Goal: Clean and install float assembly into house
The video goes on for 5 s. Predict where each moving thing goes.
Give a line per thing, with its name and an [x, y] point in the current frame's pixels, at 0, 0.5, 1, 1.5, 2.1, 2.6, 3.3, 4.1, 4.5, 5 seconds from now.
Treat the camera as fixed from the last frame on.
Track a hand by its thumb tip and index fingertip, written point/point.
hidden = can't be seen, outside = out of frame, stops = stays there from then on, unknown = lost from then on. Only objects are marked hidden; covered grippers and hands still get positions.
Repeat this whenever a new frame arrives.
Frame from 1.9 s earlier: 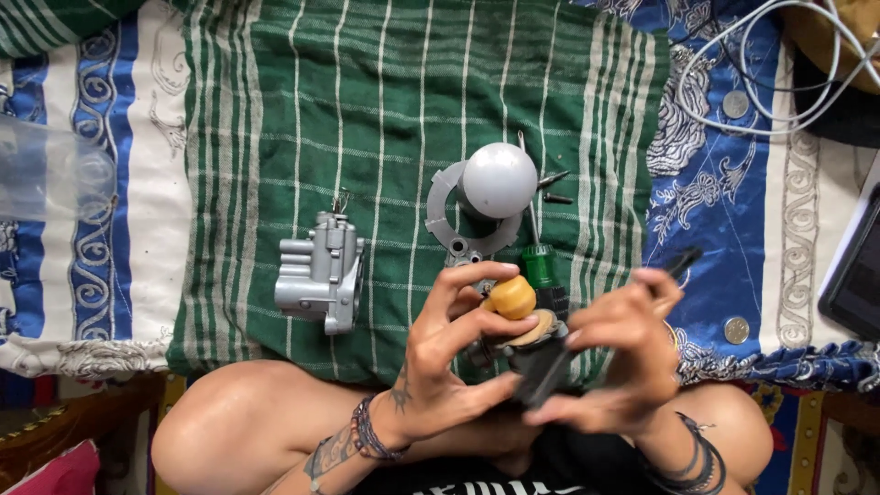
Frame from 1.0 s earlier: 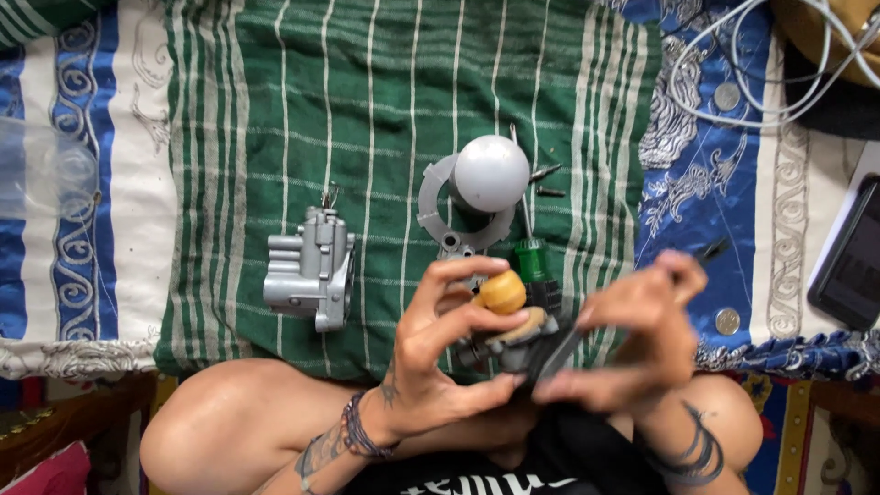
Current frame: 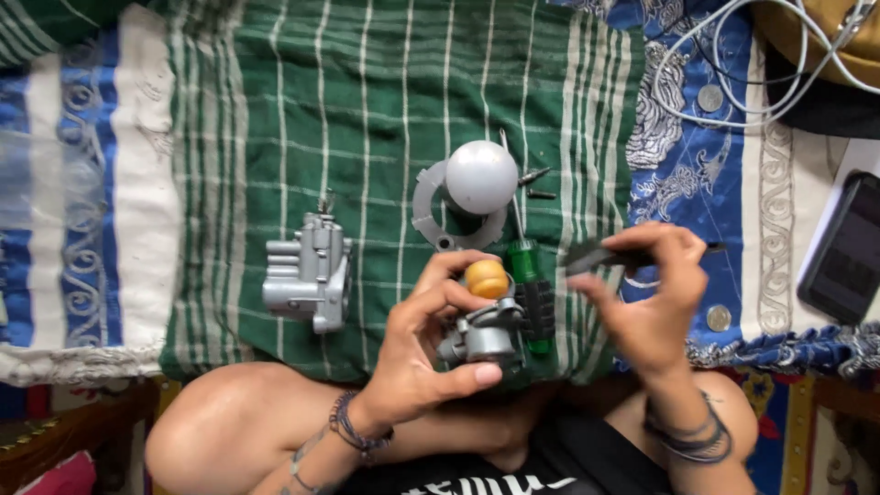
grey carburetor cover with yellow float: [484, 322] [493, 296] [496, 293] [499, 303] [506, 309] [507, 309] [502, 315] [481, 287] [475, 281] [489, 291]
black cleaning brush: [633, 254] [615, 327] [640, 315] [632, 317] [647, 317] [657, 318] [635, 250] [548, 335] [527, 350] [565, 347]
left hand: [499, 371]/[494, 316] [478, 317]/[496, 279] [491, 324]/[507, 288] [489, 331]/[508, 298] [494, 333]/[515, 301] [496, 335]/[517, 303] [486, 324]/[510, 298] [474, 321]/[488, 267] [468, 312]/[488, 266] [470, 320]/[503, 280]
right hand: [572, 295]/[608, 262] [513, 397]/[570, 328] [517, 376]/[575, 324] [513, 385]/[569, 333] [518, 386]/[571, 332] [520, 390]/[570, 332] [607, 254]/[624, 242] [519, 356]/[536, 343] [506, 367]/[524, 358] [535, 363]/[554, 346]

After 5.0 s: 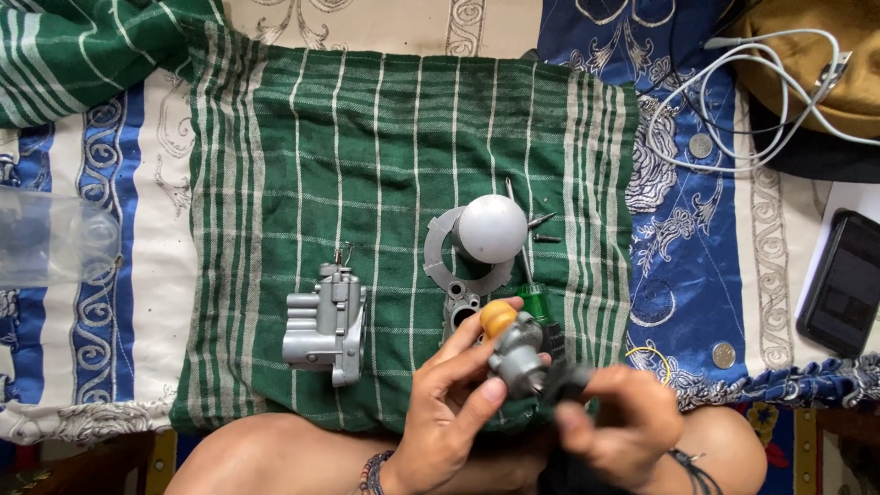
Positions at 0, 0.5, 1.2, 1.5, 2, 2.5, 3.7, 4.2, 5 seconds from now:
grey carburetor cover with yellow float: [513, 346] [500, 338] [508, 359] [507, 355] [522, 371] [518, 365] [486, 354] [473, 342] [475, 364]
black cleaning brush: [583, 393] [590, 372] [600, 374] [593, 378] [646, 335] [636, 336] [674, 399] [707, 403] [579, 328]
left hand: [497, 379]/[524, 333] [498, 390]/[507, 323] [511, 404]/[511, 334] [514, 401]/[513, 330] [520, 406]/[533, 351] [518, 399]/[533, 348] [484, 385]/[495, 330] [475, 376]/[474, 316] [457, 384]/[498, 352]
right hand: [554, 411]/[572, 392] [574, 378]/[578, 351] [585, 378]/[582, 353] [587, 382]/[592, 360] [608, 360]/[594, 358] [588, 372]/[570, 367] [621, 404]/[658, 373] [673, 410]/[714, 372] [505, 431]/[541, 355]

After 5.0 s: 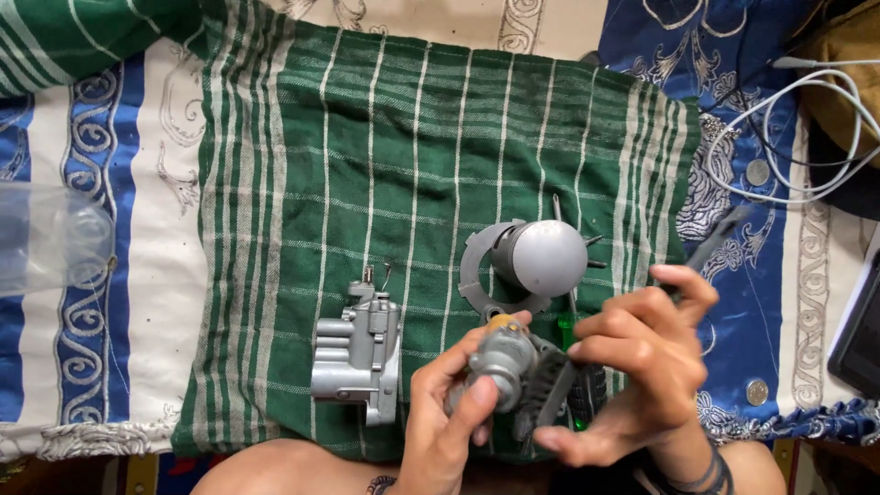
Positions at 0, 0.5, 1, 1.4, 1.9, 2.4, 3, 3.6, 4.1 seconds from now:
grey carburetor cover with yellow float: [503, 360] [512, 367] [517, 382] [534, 392] [538, 399] [539, 397] [510, 396] [518, 395] [530, 379]
black cleaning brush: [622, 330] [606, 347] [627, 403] [660, 397] [664, 417] [655, 424] [653, 386] [638, 337] [650, 369]
left hand: [490, 382]/[524, 348] [525, 417]/[525, 354] [556, 434]/[533, 363] [563, 428]/[557, 377] [566, 447]/[560, 386] [566, 452]/[563, 388] [499, 455]/[509, 392] [468, 385]/[518, 373] [484, 411]/[532, 351]
right hand: [537, 434]/[576, 355] [594, 360]/[591, 340] [596, 413]/[601, 383] [608, 426]/[611, 407] [602, 439]/[607, 418] [600, 448]/[607, 428] [587, 406]/[597, 376] [571, 415]/[594, 309] [556, 414]/[598, 317]

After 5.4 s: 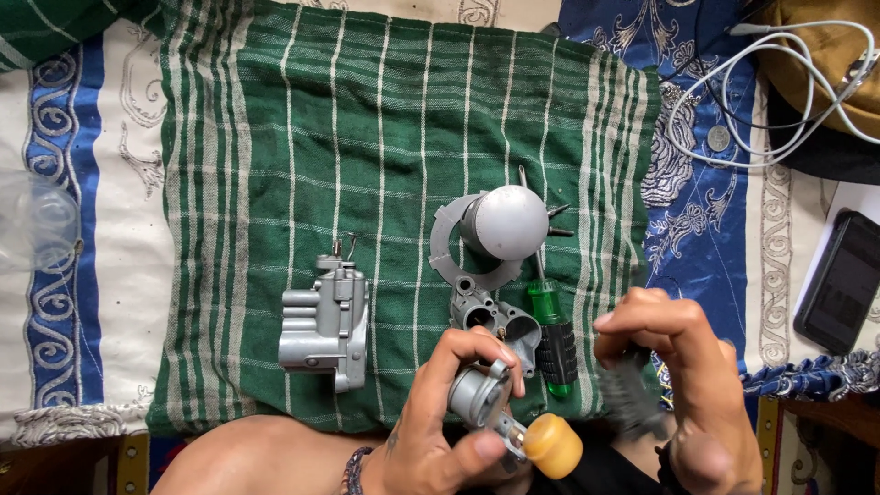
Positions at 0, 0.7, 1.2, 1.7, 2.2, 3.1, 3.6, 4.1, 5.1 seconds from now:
grey carburetor cover with yellow float: [506, 418] [492, 398] [474, 366] [450, 338] [490, 347] [483, 356] [485, 369] [483, 368] [476, 330]
black cleaning brush: [635, 388] [632, 336] [602, 357] [587, 346] [619, 346] [598, 392] [676, 360] [636, 392] [609, 268]
left hand: [491, 436]/[508, 364] [460, 397]/[505, 354] [450, 384]/[471, 325] [447, 372]/[431, 313] [458, 335]/[493, 313] [458, 342]/[497, 323] [469, 371]/[494, 327] [468, 370]/[492, 328] [444, 332]/[462, 270]
right hand: [703, 449]/[608, 331] [541, 474]/[579, 380] [520, 475]/[561, 381] [538, 374]/[554, 348] [575, 377]/[588, 340] [531, 431]/[544, 397] [569, 409]/[583, 384] [553, 439]/[569, 410] [588, 282]/[605, 250]

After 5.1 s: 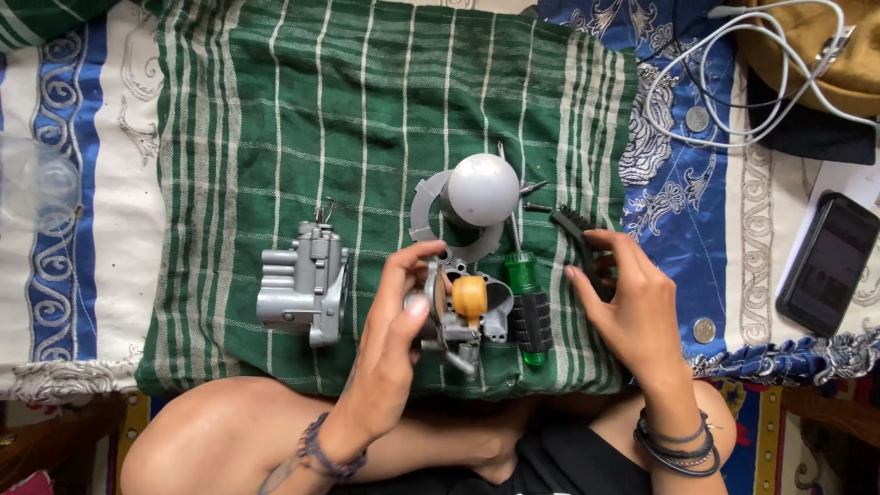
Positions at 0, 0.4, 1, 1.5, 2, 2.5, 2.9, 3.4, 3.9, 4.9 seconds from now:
grey carburetor cover with yellow float: [451, 305] [504, 300] [520, 319] [527, 324] [516, 324] [511, 325] [510, 324] [505, 327] [503, 335] [503, 335]
black cleaning brush: [591, 258] [584, 276] stops
small metal screw: [538, 208] [538, 208] [538, 208] [538, 208] [538, 208] [538, 208] [538, 208] [538, 208] [538, 208] [505, 257]
left hand: [420, 305]/[442, 252] [495, 302]/[517, 256] [522, 305]/[519, 273] [527, 308]/[512, 288] [508, 307]/[473, 298] [511, 326]/[475, 298] [508, 310]/[483, 292] [483, 283]/[488, 280] [493, 288]/[477, 292] [488, 287]/[485, 290]
right hand: [572, 271]/[588, 241] [537, 353]/[553, 333] [518, 374]/[550, 360] [519, 377]/[542, 373] [502, 371]/[518, 364] [493, 370]/[518, 363] [497, 371]/[531, 356] [490, 373]/[525, 353] [510, 384]/[533, 351] [543, 221]/[539, 213]

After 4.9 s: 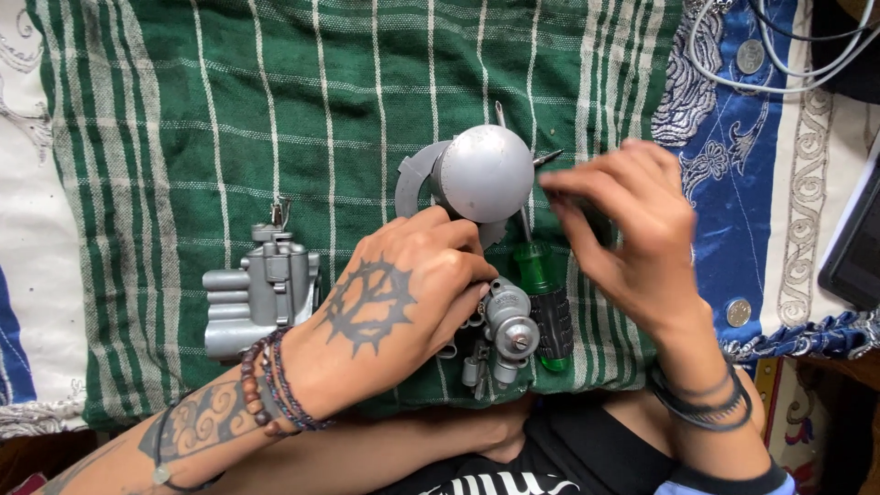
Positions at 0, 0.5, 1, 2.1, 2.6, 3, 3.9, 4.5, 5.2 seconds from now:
small metal screw: [510, 248] [491, 286] [477, 293] [491, 297] stops
small metal screw: [547, 158] [547, 158] [547, 158] [547, 158] [534, 181] [541, 374] [499, 379] [503, 377] [497, 372]
left hand: [488, 286]/[483, 287] [477, 290]/[473, 294] [472, 286]/[461, 301] [460, 297]/[471, 283] [436, 287]/[461, 269] [422, 288]/[453, 274] [410, 280]/[432, 288] [403, 283]/[421, 296] [406, 280]/[421, 296]
right hand: [553, 196]/[549, 188] [506, 294]/[495, 290] [493, 306]/[479, 300] [560, 213]/[554, 193] [540, 184]/[546, 178] [569, 394]/[565, 385] [528, 418]/[519, 409] [514, 400]/[512, 373] [495, 390]/[521, 387]

